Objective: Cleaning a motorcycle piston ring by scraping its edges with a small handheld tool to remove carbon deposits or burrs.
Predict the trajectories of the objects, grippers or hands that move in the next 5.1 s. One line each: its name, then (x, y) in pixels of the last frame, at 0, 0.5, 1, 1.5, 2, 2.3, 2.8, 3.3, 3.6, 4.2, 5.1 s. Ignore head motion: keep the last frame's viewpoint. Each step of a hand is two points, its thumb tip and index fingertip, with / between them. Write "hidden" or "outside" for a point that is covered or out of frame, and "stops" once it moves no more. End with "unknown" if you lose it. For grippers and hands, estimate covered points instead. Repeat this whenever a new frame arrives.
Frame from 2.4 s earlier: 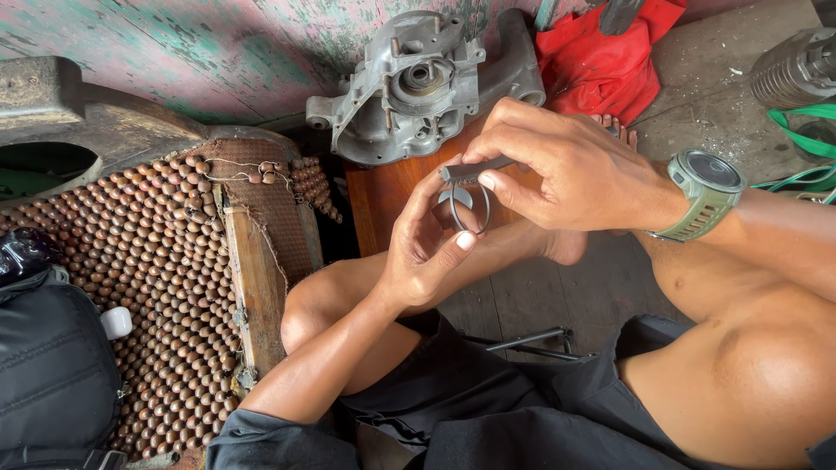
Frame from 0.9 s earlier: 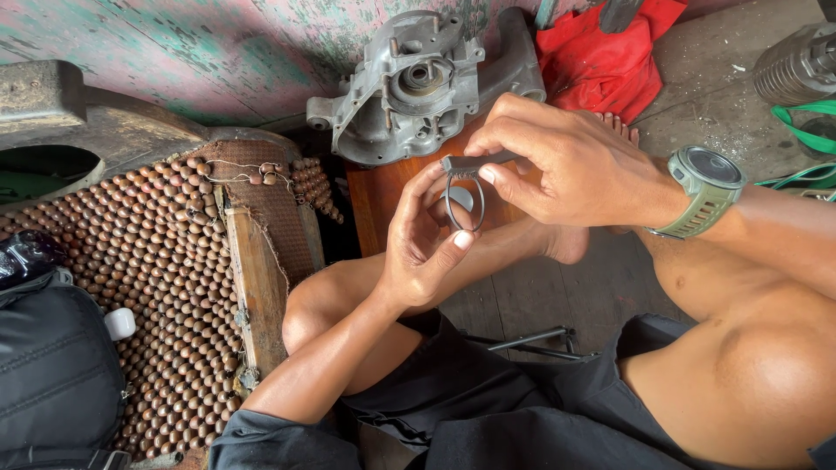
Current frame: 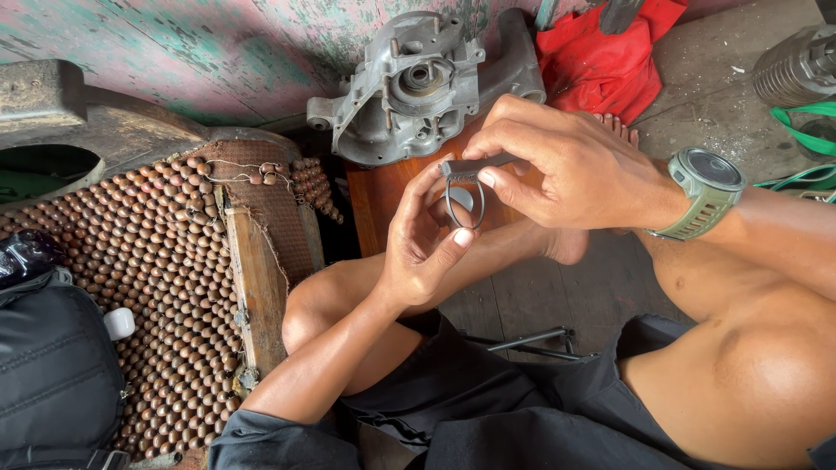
left hand: (468, 233)/(444, 163) (469, 232)/(445, 166) (470, 233)/(446, 167) (470, 231)/(446, 166) (471, 232)/(447, 168) (474, 232)/(454, 163) (476, 234)/(462, 165) (473, 235)/(455, 168) (474, 234)/(459, 167) stops

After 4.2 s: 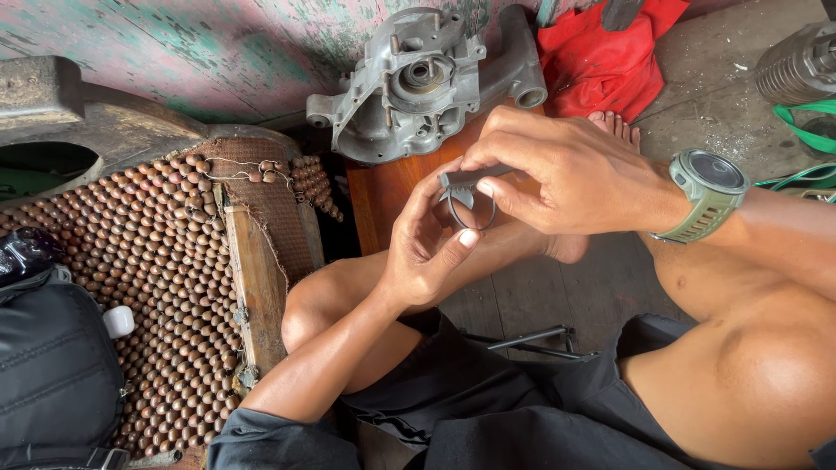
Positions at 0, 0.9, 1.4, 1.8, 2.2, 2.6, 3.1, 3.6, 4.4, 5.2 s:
metal piston ring: (472, 206) (473, 208) (473, 207) (472, 207) (471, 205) (473, 207) (472, 205) (473, 209) (488, 230) (493, 225)
small dark gray file: (478, 175) (478, 178) (479, 174) (477, 177) (480, 169) (478, 179) (479, 169) (479, 178) (509, 198) (519, 204)
left hand: (476, 232)/(460, 164) (476, 233)/(462, 165) (475, 233)/(464, 167) (475, 231)/(461, 164) (474, 231)/(460, 164) (476, 233)/(462, 165) (475, 232)/(459, 166) (475, 233)/(464, 167) (493, 257)/(482, 181) (487, 256)/(475, 183)
right hand: (489, 181)/(469, 166) (489, 184)/(469, 166) (489, 179)/(469, 164) (488, 184)/(465, 166) (491, 176)/(470, 158) (489, 185)/(466, 167) (492, 176)/(471, 157) (490, 183)/(466, 166) (519, 209)/(500, 181) (518, 206)/(501, 192)

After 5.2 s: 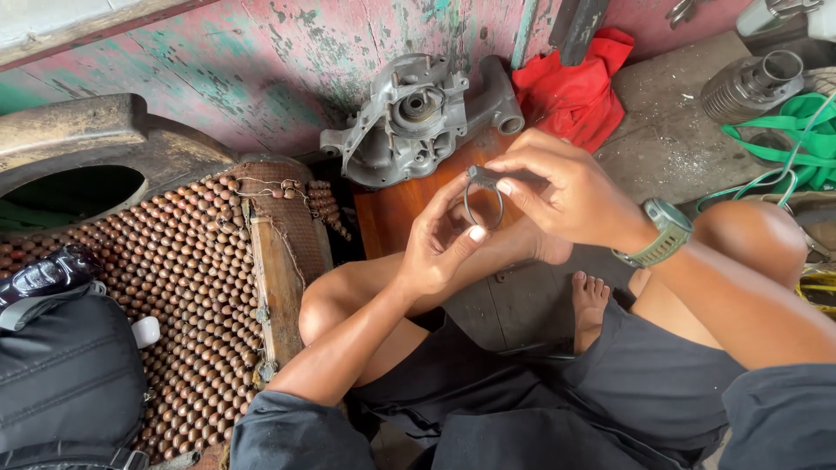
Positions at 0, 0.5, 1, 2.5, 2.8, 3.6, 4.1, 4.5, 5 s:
metal piston ring: (483, 206) (488, 208) (469, 187) (456, 157) (457, 162) stops
small dark gray file: (502, 179) (503, 185) (476, 152) (458, 127) (458, 132) (460, 138) stops
left hand: (481, 233)/(467, 173) (485, 229)/(476, 170) (464, 212)/(449, 160) (459, 179)/(446, 129) (457, 183)/(445, 134) (459, 180)/(446, 131) (458, 183)/(445, 134) (459, 179)/(445, 128) (461, 184)/(448, 135)
right hand: (501, 180)/(487, 170) (506, 196)/(497, 180) (489, 155)/(475, 144) (473, 129)/(457, 119) (473, 132)/(457, 125) (475, 136)/(459, 131) stops

